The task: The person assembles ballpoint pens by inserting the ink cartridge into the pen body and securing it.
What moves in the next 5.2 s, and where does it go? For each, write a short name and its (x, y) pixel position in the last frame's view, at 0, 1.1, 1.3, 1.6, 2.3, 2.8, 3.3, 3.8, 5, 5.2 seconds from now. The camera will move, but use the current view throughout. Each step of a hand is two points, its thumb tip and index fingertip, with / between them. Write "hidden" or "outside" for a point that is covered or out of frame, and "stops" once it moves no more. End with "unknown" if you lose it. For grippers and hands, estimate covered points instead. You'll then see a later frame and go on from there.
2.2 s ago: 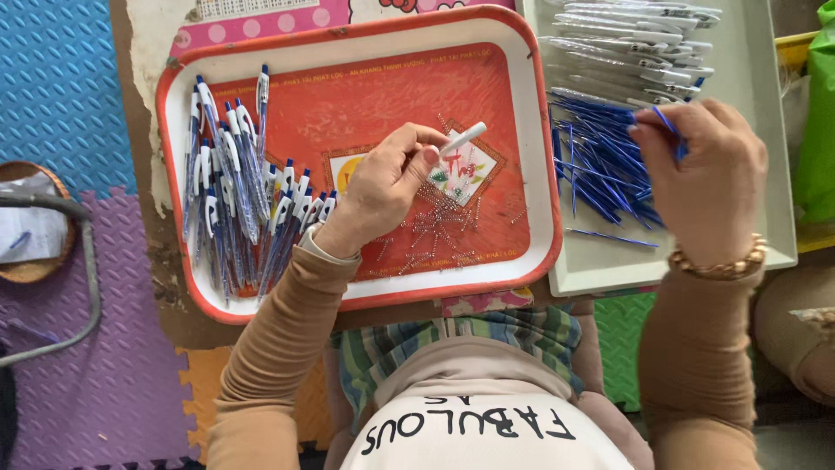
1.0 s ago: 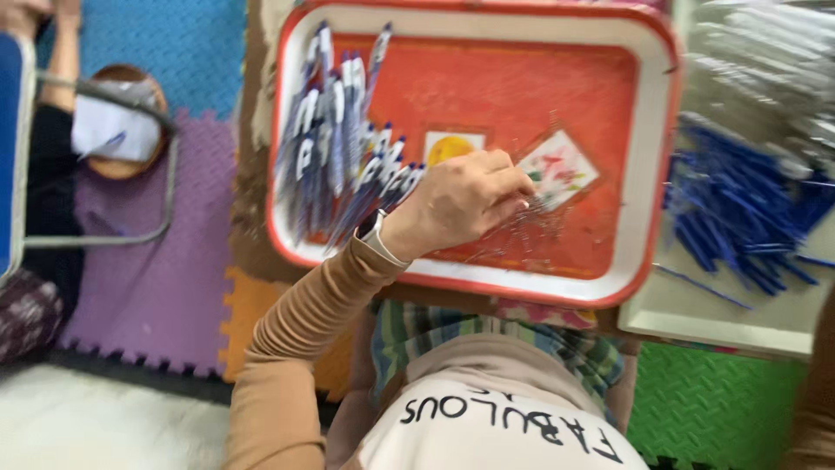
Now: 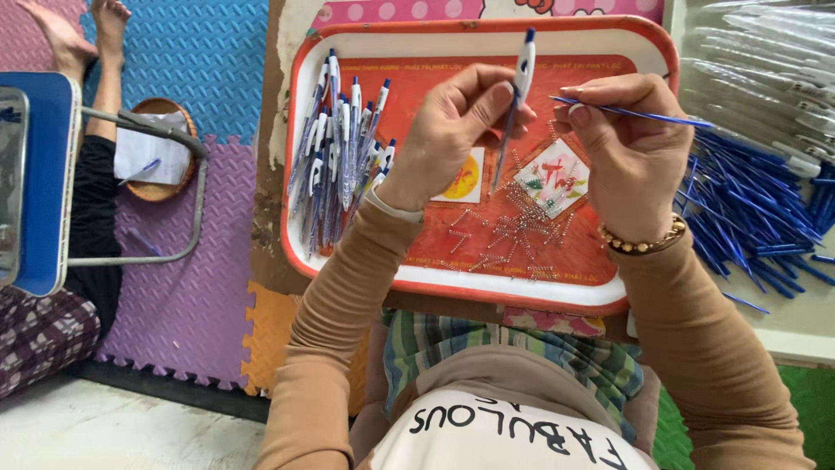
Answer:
clear pen with white clip: (513, 111) (538, 131) (537, 133) (537, 135) (534, 132) (536, 127) (543, 139) (540, 135) (529, 133) (525, 137)
thin blue ink refill: (633, 112) (619, 141) (614, 145) (609, 147) (596, 165) (672, 115) (705, 101) (677, 102) (650, 109) (732, 90)
blue pen plunger: (530, 37) (547, 60) (546, 62) (546, 67) (532, 61) (570, 72) (612, 100) (597, 102) (595, 94) (639, 77)
left hand: (506, 90)/(522, 89) (530, 135)/(547, 93) (531, 137)/(547, 94) (530, 139)/(545, 101) (528, 138)/(541, 99) (526, 135)/(550, 101) (531, 139)/(560, 128) (530, 134)/(559, 119) (520, 135)/(544, 115) (525, 135)/(551, 119)
right hand: (574, 106)/(587, 99) (569, 122)/(576, 130) (565, 119)/(570, 132) (559, 121)/(563, 132) (551, 126)/(548, 137) (659, 91)/(605, 79) (676, 63)/(657, 80) (619, 79)/(600, 92) (594, 90)/(574, 91) (686, 54)/(672, 56)

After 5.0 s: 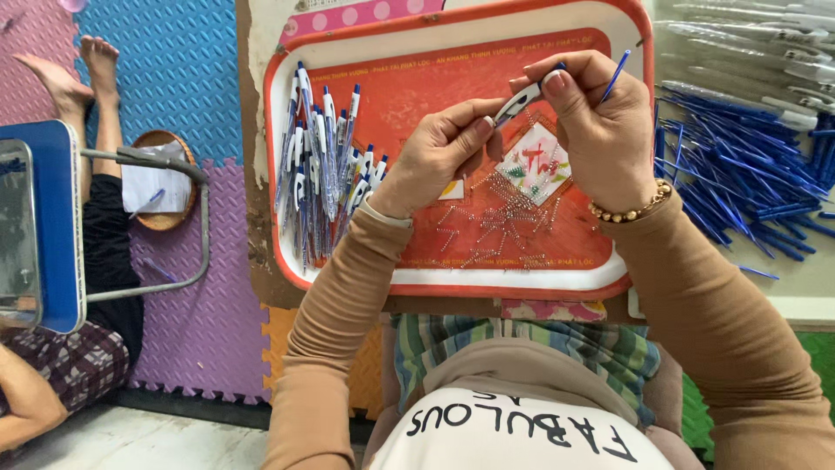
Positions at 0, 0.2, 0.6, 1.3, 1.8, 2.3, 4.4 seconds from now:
clear pen with white clip: (496, 121) (493, 126) (491, 113) (391, 139) (448, 165) (473, 175) hidden
thin blue ink refill: (612, 81) (693, 50) (591, 76) (577, 95) (682, 126) (783, 155) (651, 129)
blue pen plunger: (553, 73) (596, 49) (549, 126) (550, 110) hidden hidden hidden
thin blue ink refill: hidden hidden hidden (496, 130) (523, 162) hidden hidden
left hand: (488, 124)/(511, 100) (492, 124)/(518, 104) (484, 106)/(501, 101) (395, 139)/(407, 120) (479, 163)/(476, 156) (493, 178)/(501, 167) (389, 217)/(375, 210)
right hand: (551, 69)/(533, 73) (639, 18)/(626, 23) (551, 71)/(528, 108) (530, 120)/(530, 126) (520, 169)/(509, 158) (756, 151)/(763, 138) (739, 67)/(632, 76)

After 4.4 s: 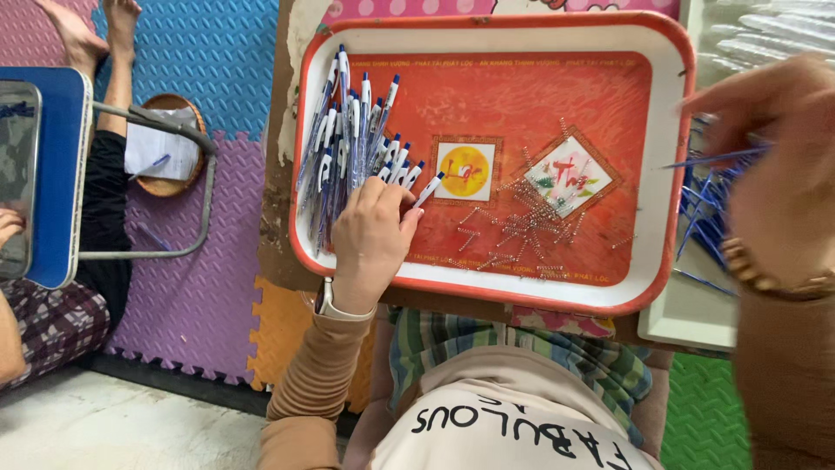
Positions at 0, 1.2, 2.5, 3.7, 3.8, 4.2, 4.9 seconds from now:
thin blue ink refill: (718, 158) (627, 141) (610, 161) (743, 97) (778, 87) (640, 100) (705, 85)
clear pen with white clip: (412, 209) (546, 127) (547, 135) (543, 138) (538, 135) (528, 115) (478, 99)
blue pen plunger: (440, 175) (551, 59) (544, 68) (645, 84) (685, 77) (588, 140) (664, 91)
left hand: (418, 213)/(405, 204) (545, 137)/(551, 87) (547, 145)/(550, 101) (534, 141)/(562, 125) (533, 136)/(558, 113) (533, 115)/(557, 106) (475, 101)/(497, 85)
right hand: outside/(697, 105) (572, 119)/(581, 127) (568, 130)/(569, 139) (705, 54)/(674, 53) (750, 52)/(715, 48) (606, 100)/(574, 114) (627, 92)/(623, 86)

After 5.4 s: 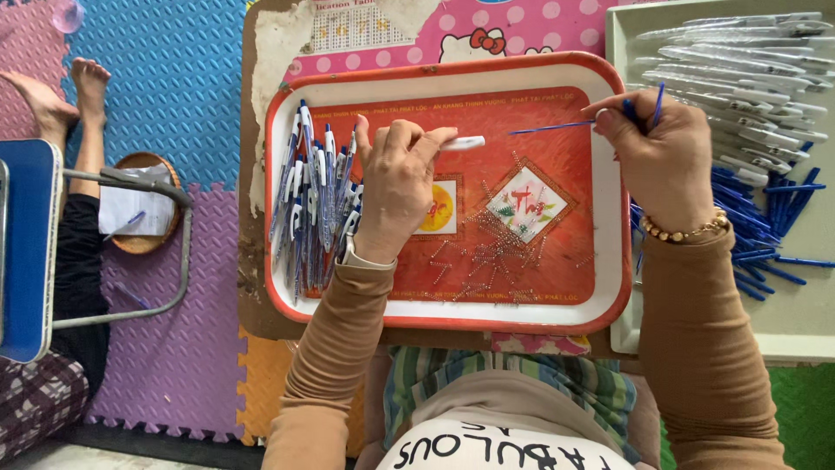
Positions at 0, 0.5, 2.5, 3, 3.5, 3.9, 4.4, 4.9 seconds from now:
thin blue ink refill: (658, 107) (607, 131) hidden (585, 151) (555, 144) (569, 140) (574, 127) (598, 137)
blue pen plunger: (630, 111) (599, 141) hidden hidden hidden hidden hidden hidden
clear pen with white clip: hidden hidden hidden hidden hidden (465, 180) (496, 158) (514, 148)
blue pen plunger: hidden hidden hidden hidden hidden (491, 120) (529, 115) (528, 83)
left hand: (428, 147)/(451, 130) (467, 153)/(464, 143) (436, 218)/(440, 205) (371, 212)/(348, 203) (358, 187)/(356, 179) (478, 109)/(474, 81) (498, 139)/(504, 120) (504, 155)/(520, 124)
right hand: (603, 113)/(589, 112) (587, 142)/(585, 138) unknown

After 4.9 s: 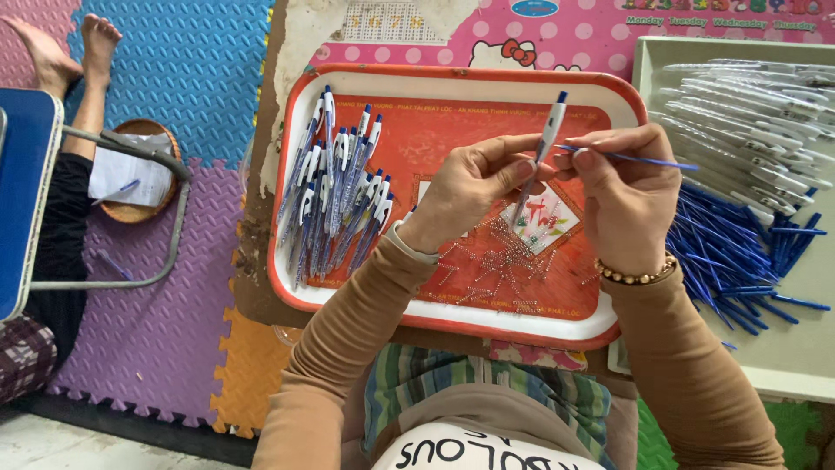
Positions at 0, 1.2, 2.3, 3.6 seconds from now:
thin blue ink refill: (626, 158) (619, 194) (666, 137) (590, 149)
clear pen with white clip: (539, 159) (545, 170) (530, 157) (489, 135)
blue pen plunger: (562, 98) (561, 105) (579, 113) (574, 190)
left hand: (530, 165)/(547, 137) (538, 173)/(554, 138) (522, 162)/(544, 146) (512, 144)/(528, 131)
right hand: (581, 152)/(601, 149) (561, 157)/(583, 176) (626, 139)/(609, 122) (559, 152)/(548, 153)

